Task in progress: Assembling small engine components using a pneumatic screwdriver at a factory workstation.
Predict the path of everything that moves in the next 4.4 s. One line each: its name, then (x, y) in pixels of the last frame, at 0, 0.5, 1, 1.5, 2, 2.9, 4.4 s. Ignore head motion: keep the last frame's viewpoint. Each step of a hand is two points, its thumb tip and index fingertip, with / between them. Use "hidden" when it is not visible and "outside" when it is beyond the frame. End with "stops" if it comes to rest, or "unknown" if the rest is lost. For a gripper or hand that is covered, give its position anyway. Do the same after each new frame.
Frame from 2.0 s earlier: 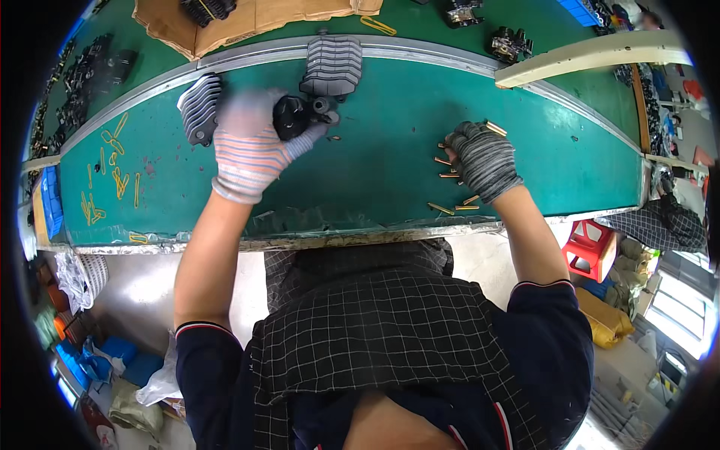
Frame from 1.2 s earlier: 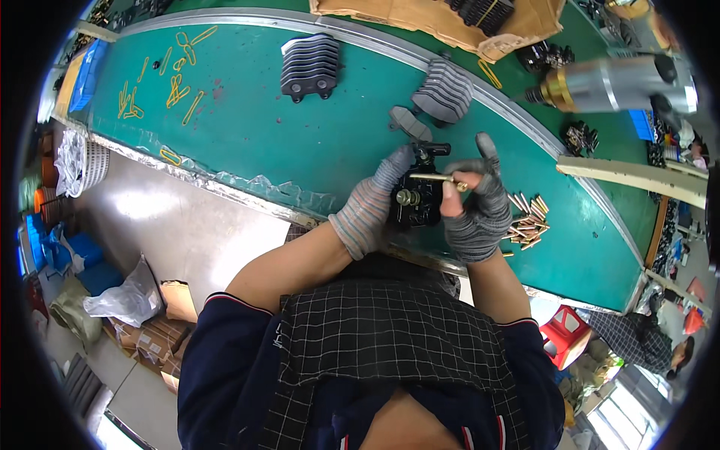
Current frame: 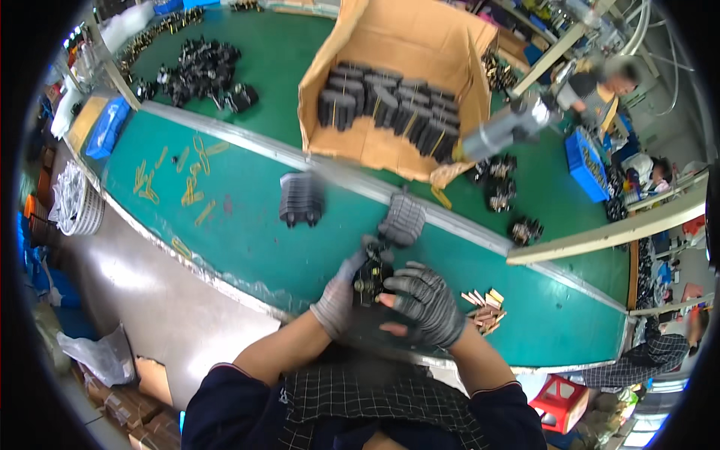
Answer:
silver pneumatic screwdriver: (503, 129) (499, 181) (484, 253) (483, 246) (484, 285) (550, 164) (550, 164)
black brake caliper: (371, 277) (370, 261) (381, 291) (379, 279) (377, 280) (220, 125) hidden
black brake caliper: hidden hidden hidden hidden hidden (500, 183) (352, 276)
brass pin: (375, 271) (369, 248) (382, 279) hidden hidden hidden hidden
brass pin: (387, 289) (375, 277) (385, 311) (385, 297) (380, 300) hidden hidden
left hand: (357, 251)/(386, 254) (347, 230)/(376, 238) (359, 250)/(395, 271) (356, 236)/(387, 252) (353, 240)/(386, 256) (208, 103)/(223, 106) (346, 292)/(349, 259)
right hand: (390, 316)/(395, 286) (485, 200)/(449, 140) (477, 275)/(452, 212) (476, 276)/(457, 184) (458, 317)/(441, 246) (494, 177)/(510, 165) (385, 257)/(393, 243)

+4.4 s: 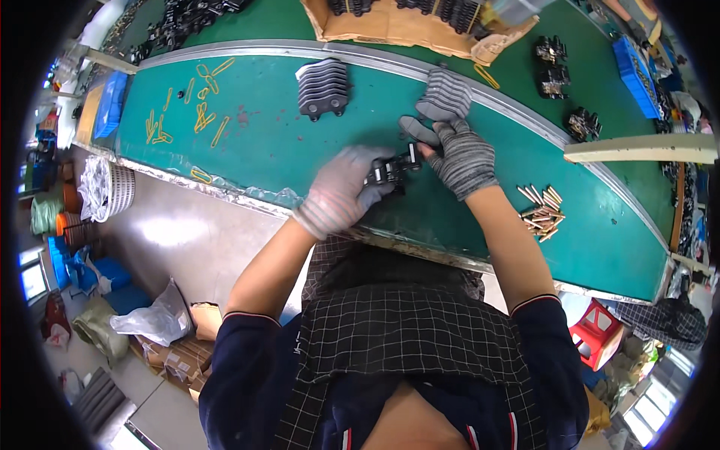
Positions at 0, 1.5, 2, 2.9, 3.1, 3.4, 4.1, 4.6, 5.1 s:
silver pneumatic screwdriver: (512, 11) (512, 11) (512, 11) (512, 11) (512, 11) (512, 11) (512, 11) (551, 88) (537, 114)
black brake caliper: (390, 171) (389, 168) (389, 168) (414, 159) (427, 184) (422, 195) (412, 176) (410, 160) (410, 170)
gray oval brake pad: (419, 129) (419, 222) (381, 188) hidden hidden hidden hidden hidden hidden
brass pins: hidden hidden hidden hidden (504, 181) (422, 199) (417, 185) (412, 160) (414, 182)
left hand: (386, 191)/(386, 151) (396, 231)/(398, 209) (367, 201)/(363, 177) (422, 157)/(417, 136) (408, 145)/(430, 155) (406, 155)/(435, 167) (384, 127)/(432, 140) (375, 113)/(419, 132) (376, 120)/(421, 143)
right hand: (428, 150)/(437, 134) (434, 232)/(435, 213) (412, 199)/(418, 178) (521, 198)/(528, 197) (501, 196)/(506, 188) (444, 204)/(438, 187) (479, 177)/(506, 138) (595, 71)/outside (580, 138)/(458, 53)

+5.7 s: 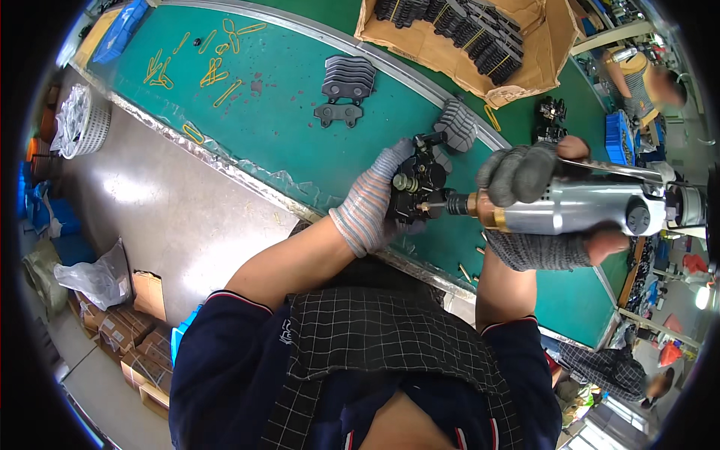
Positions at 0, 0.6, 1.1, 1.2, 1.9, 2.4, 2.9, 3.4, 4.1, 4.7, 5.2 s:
silver pneumatic screwdriver: (568, 208) (565, 229) (555, 217) (543, 224) (558, 192) (585, 132) (579, 99) stops
black brake caliper: (419, 183) (426, 194) (426, 182) (419, 190) (426, 174) (335, 93) outside stops
black brake caliper: (563, 178) (563, 178) (563, 178) (563, 178) (563, 178) (563, 178) (563, 178) (563, 178) (563, 178) (563, 178) (525, 164)
yellow rubber bands: (233, 35) (233, 35) (233, 35) (233, 35) (233, 35) (233, 35) (233, 35) (229, 25) outside outside hidden
left hand: (403, 132)/(432, 160) (414, 150)/(436, 170) (410, 142)/(435, 153) (406, 146)/(436, 154) (409, 140)/(432, 150) (297, 60)/(336, 70) (214, 36)/(206, 36) (229, 26)/(224, 24) outside (310, 90)/(313, 85) (367, 184)/(369, 172)
right hand: (625, 267)/(580, 137) (609, 288)/(591, 177) (579, 286)/(535, 178) (565, 284)/(523, 186) (595, 238)/(546, 146) (600, 148)/(579, 98) (580, 175)/(621, 180) (487, 137)/(519, 103) (462, 161)/(479, 124) (503, 161)/(516, 148) (528, 165)/(533, 147)

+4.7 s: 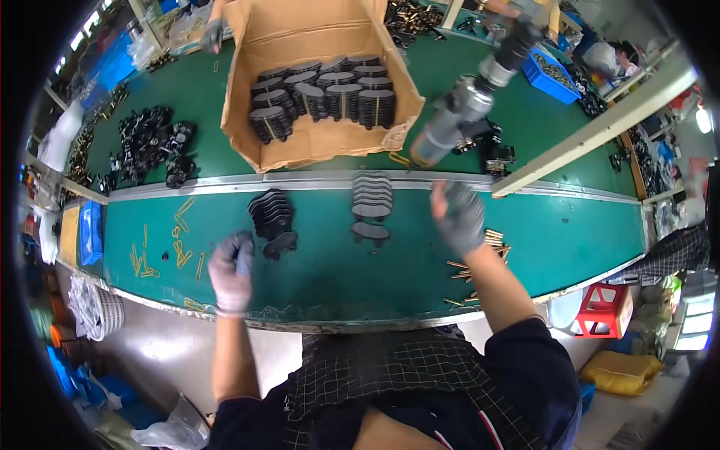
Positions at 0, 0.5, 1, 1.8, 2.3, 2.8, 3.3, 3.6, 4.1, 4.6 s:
black brake caliper: (498, 161) (456, 182) (367, 288) (367, 288) (366, 262) (354, 255) (354, 255) (351, 250) (347, 219) (376, 281)
gray oval brake pad: (370, 231) (370, 231) (375, 232) (365, 238) (408, 252) (368, 288) (350, 272) hidden hidden hidden
dark brake pad with two tabs: (280, 244) (280, 244) (289, 255) (357, 238) (406, 255) (368, 292) (350, 276) hidden hidden hidden
left hand: (251, 246)/(251, 240) (333, 285)/(328, 277) (289, 265)/(278, 250) (352, 254)/(341, 226) (367, 274)/(352, 246) (357, 300)/(351, 282) (336, 287)/(332, 269) (357, 275)/(358, 260) (351, 231)/(335, 205) (356, 262)/(375, 255)
right hand: (429, 201)/(430, 184) (457, 183)/(452, 164) (376, 252)/(382, 225) (371, 247)/(370, 230) (413, 261)/(412, 244) (388, 291)/(386, 276) (373, 279)/(373, 260) (364, 271)/(368, 254) (472, 246)/(476, 239) (442, 251)/(440, 241)

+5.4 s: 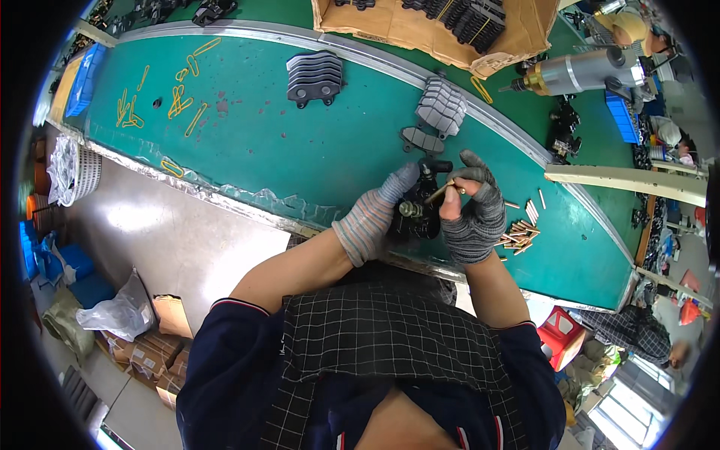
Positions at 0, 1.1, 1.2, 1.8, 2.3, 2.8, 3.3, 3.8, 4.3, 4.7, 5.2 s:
silver pneumatic screwdriver: (579, 72) (579, 72) (579, 72) (529, 130) (540, 159) (570, 182) (543, 202) (522, 179) (523, 14) stops
black brake caliper: (419, 202) (413, 196) (410, 192) (400, 174) (406, 185) (411, 190) (406, 177) (396, 169) (392, 178) outside outside
black brake caliper: (565, 144) (565, 144) (565, 144) (565, 144) (565, 144) (565, 144) (565, 144) (565, 144) (575, 119) (568, 136) (399, 207)
brass pins: (441, 190) (423, 203) (413, 200) (407, 182) (413, 195) (416, 210) (409, 200) hidden hidden hidden hidden
left hand: (411, 159)/(432, 171) (396, 148)/(425, 163) (393, 138)/(426, 157) (380, 124)/(419, 146) (388, 135)/(423, 157) (393, 131)/(430, 153) (382, 123)/(420, 147) (375, 127)/(407, 136) (394, 192)/(381, 151) outside (313, 87)/(311, 69)
right hand: (441, 191)/(454, 186) (488, 193)/(545, 162) (586, 135)/(646, 118) (591, 168)/(503, 53) (586, 203)/(510, 108) (618, 239)/(566, 107) (571, 269)/(519, 152) (539, 233)/(501, 116) (560, 138)/(568, 119) (561, 147)/(563, 122) (415, 213)/(413, 183)

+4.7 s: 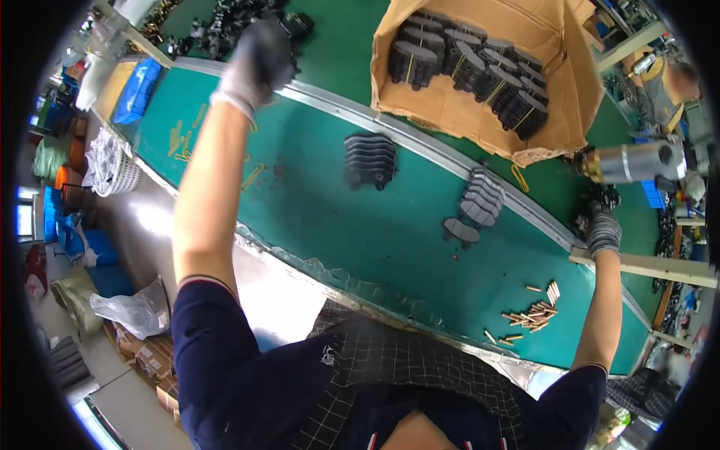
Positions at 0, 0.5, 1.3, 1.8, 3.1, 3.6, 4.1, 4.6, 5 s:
black brake caliper: (270, 51) (282, 64) (282, 64) (282, 64) hidden hidden hidden hidden hidden
black brake caliper: (594, 211) (432, 284) (425, 277) (434, 270) hidden (424, 209) (447, 286) (440, 284) (442, 276)
gray oval brake pad: (460, 231) (460, 231) (457, 237) (478, 240) (468, 242) hidden hidden hidden hidden
dark brake pad with two tabs: (369, 178) (369, 167) (434, 231) (473, 239) (451, 234) hidden hidden hidden hidden
brass pins: hidden hidden hidden hidden hidden (526, 312) (491, 287) (453, 283) (460, 310)
left hand: (259, 33)/(283, 38) (365, 164)/(365, 146) (427, 241)/(438, 225) (430, 290)/(434, 257) (442, 239)/(459, 222) (439, 225)/(431, 194) (451, 259)/(462, 263) (439, 261)/(455, 264) (435, 243)/(456, 249)
right hand: (587, 222)/(590, 197) (445, 291)/(446, 264) (448, 247)/(452, 224) (476, 252)/(487, 236) (458, 252)/(464, 237) (524, 308)/(528, 299) (490, 292)/(496, 280) (458, 297)/(461, 285) (461, 311)/(474, 307)

